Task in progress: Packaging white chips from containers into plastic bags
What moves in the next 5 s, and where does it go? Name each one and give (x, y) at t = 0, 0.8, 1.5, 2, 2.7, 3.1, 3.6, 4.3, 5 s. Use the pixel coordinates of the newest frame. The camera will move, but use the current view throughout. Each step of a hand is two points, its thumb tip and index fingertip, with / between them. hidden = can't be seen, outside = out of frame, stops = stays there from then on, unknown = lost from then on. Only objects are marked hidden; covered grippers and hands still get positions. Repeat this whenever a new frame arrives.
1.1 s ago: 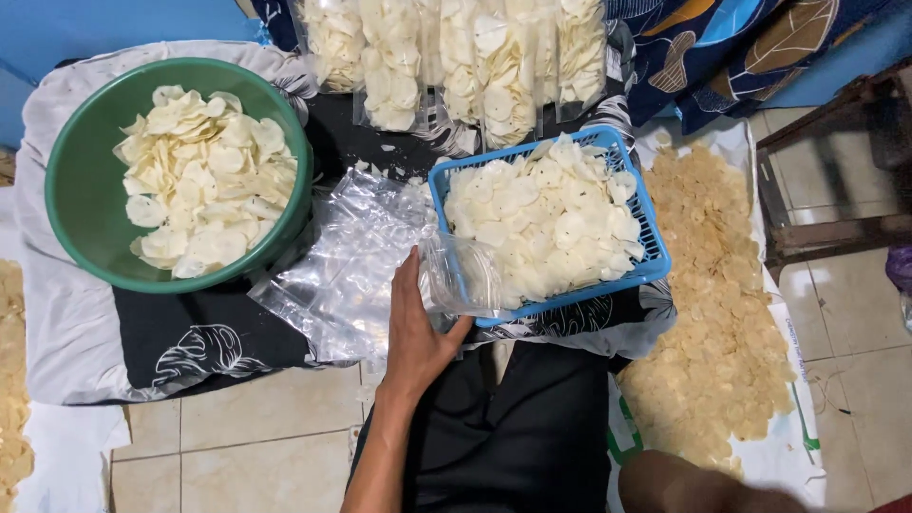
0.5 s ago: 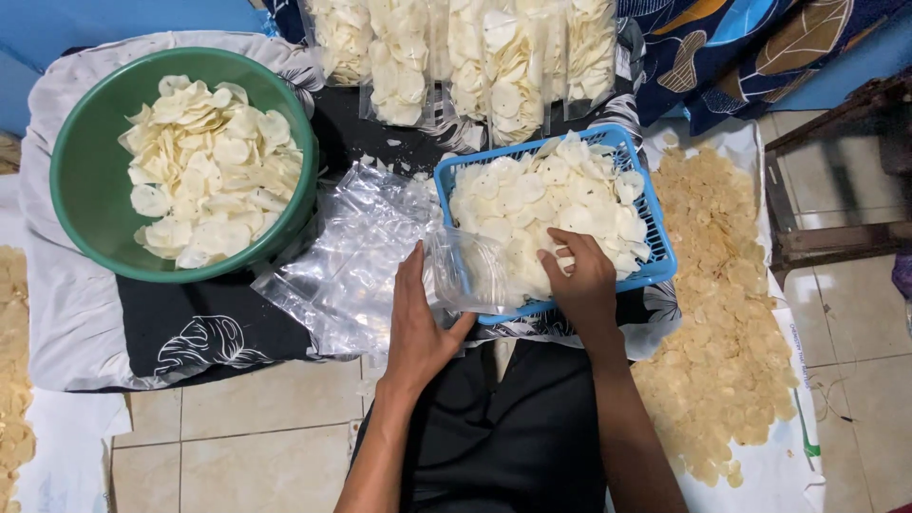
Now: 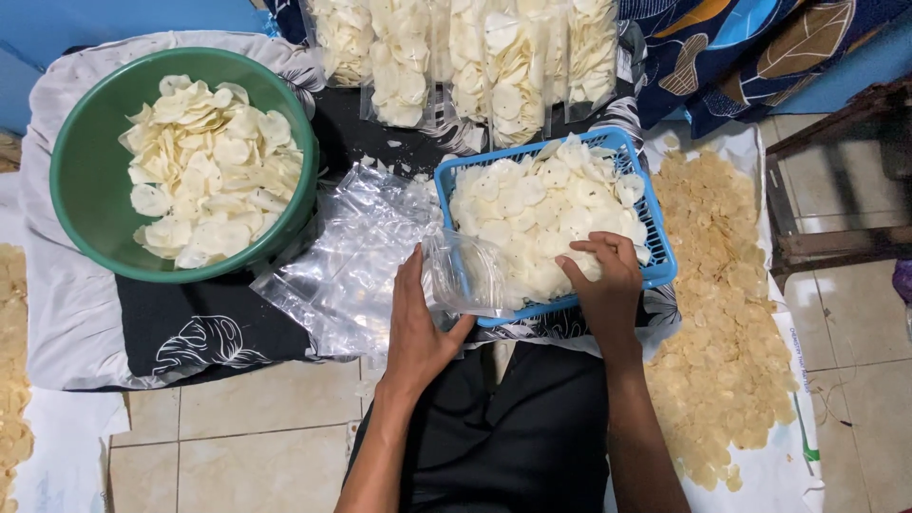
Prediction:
pinch of white chips: (584, 262) (610, 260) (595, 244) (469, 284) hidden hidden hidden hidden hidden
pinch of white chips: hidden hidden hidden hidden hidden hidden (582, 262) (572, 269) (522, 261)
right hand: (558, 255)/(573, 246) (597, 248)/(594, 247) (611, 243)/(625, 230) (517, 261)/(521, 231) (571, 255)/(572, 251) (584, 247)/(576, 229) (562, 253)/(569, 253) (559, 274)/(567, 268) (516, 264)/(521, 247)

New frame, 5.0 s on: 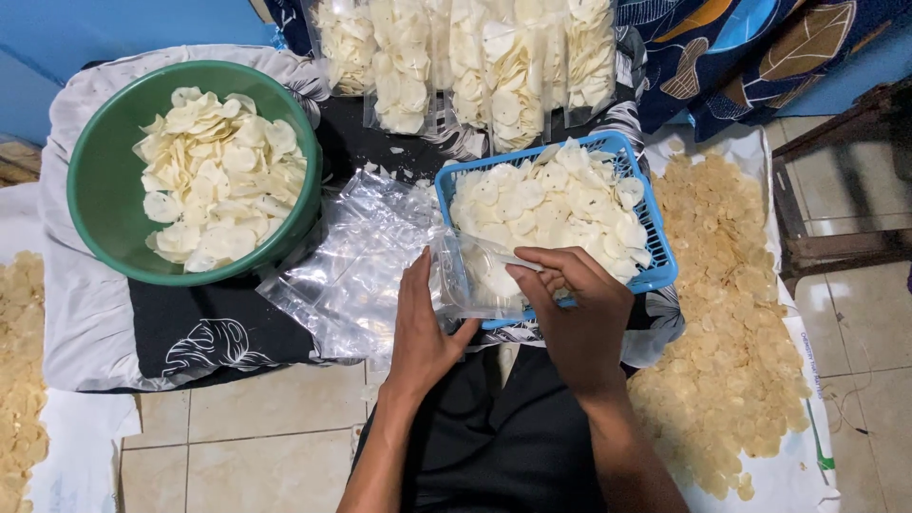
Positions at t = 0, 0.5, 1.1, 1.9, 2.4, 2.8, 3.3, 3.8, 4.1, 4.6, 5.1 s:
pinch of white chips: hidden hidden hidden hidden (606, 249) (604, 250) (607, 262) (593, 258) (521, 282) hidden hidden
right hand: (511, 265)/(516, 248) (592, 271)/(620, 241) (566, 253)/(576, 241) (581, 253)/(595, 232) (607, 250)/(609, 240) (614, 248)/(614, 243) (595, 254)/(593, 246) (610, 256)/(609, 246) (544, 270)/(538, 260) (535, 270)/(516, 250) (552, 288)/(550, 275)

